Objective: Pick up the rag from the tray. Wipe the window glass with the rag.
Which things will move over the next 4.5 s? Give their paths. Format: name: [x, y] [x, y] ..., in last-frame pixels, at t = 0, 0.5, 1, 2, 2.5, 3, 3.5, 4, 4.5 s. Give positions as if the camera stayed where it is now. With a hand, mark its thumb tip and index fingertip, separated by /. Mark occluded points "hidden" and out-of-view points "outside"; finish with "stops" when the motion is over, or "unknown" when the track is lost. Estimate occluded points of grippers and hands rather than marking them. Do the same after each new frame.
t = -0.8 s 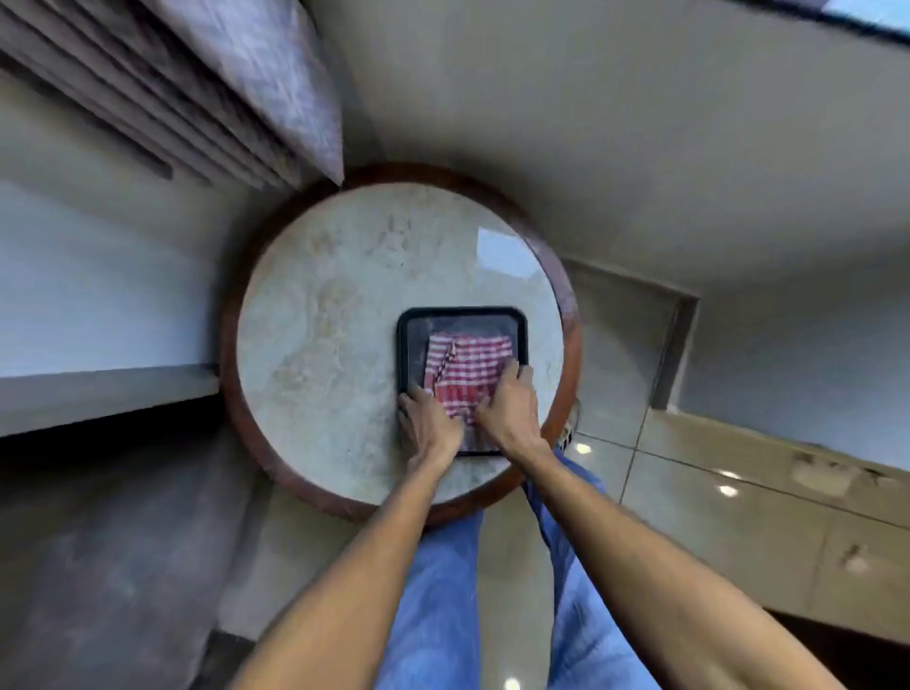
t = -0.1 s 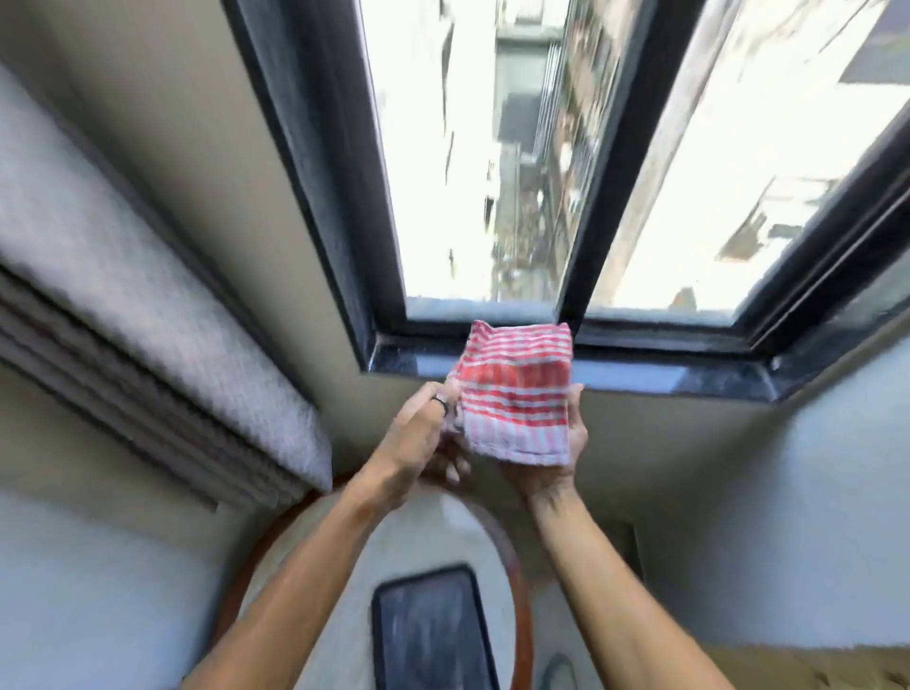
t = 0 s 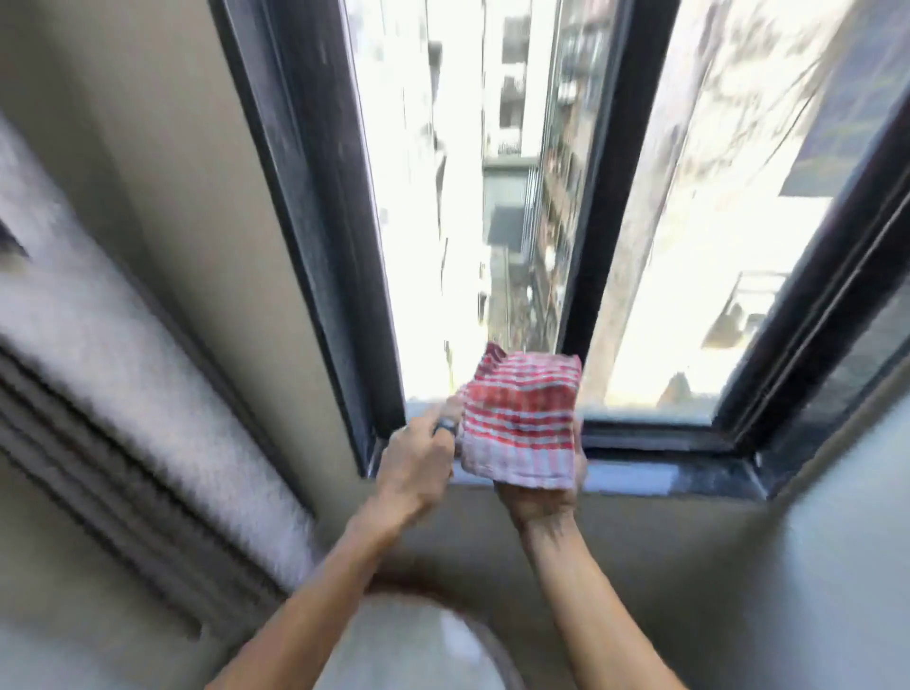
red and white striped rag: [522, 418] [552, 35] outside [465, 112] [459, 100] [501, 49] [535, 92] [500, 136] [796, 19]
left hand: [448, 421]/[465, 426] outside [349, 15]/outside [344, 40]/outside [340, 28]/outside [353, 29]/outside [353, 37]/outside [352, 26]/outside [598, 12]/outside
right hand: [561, 414]/[493, 385] [501, 29]/outside outside [421, 143]/[382, 83] [413, 129]/[377, 67] [449, 71]/[429, 7] [481, 117]/[462, 54] [498, 163]/[448, 151] outside

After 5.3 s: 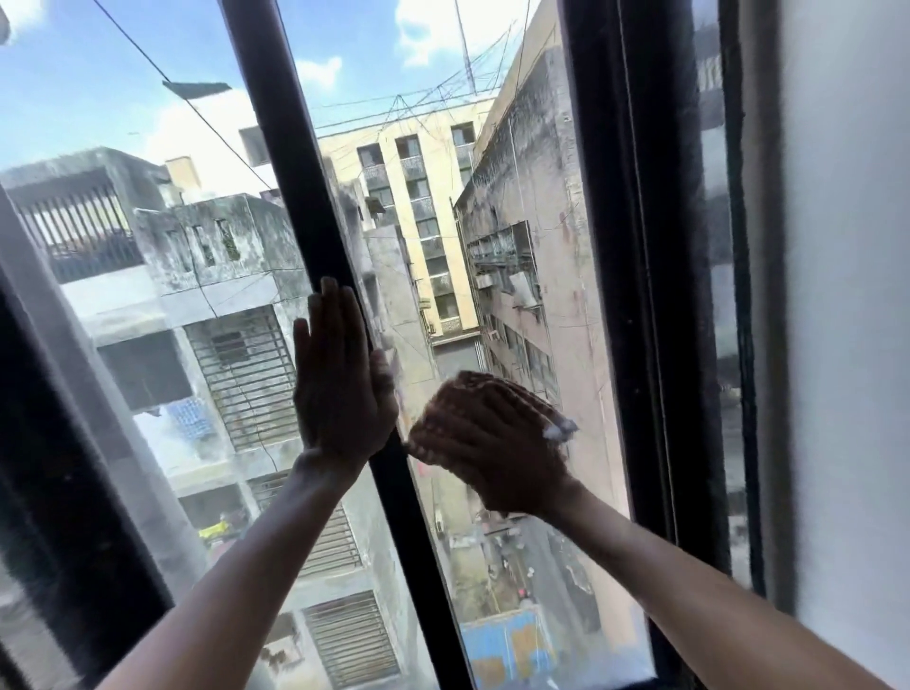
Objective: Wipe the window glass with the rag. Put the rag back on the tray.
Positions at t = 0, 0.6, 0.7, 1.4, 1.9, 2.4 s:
red and white striped rag: [492, 428] [575, 371] [521, 304] [525, 373] [468, 403] outside
left hand: [366, 347]/[335, 290] [364, 352]/[335, 291] [361, 351]/[333, 289] [362, 352]/[335, 292] [366, 392]/[355, 326] outside
right hand: [451, 453]/[420, 425] [530, 359]/[536, 311] [468, 292]/[482, 238] [481, 391]/[462, 348] [423, 405]/[417, 404] outside

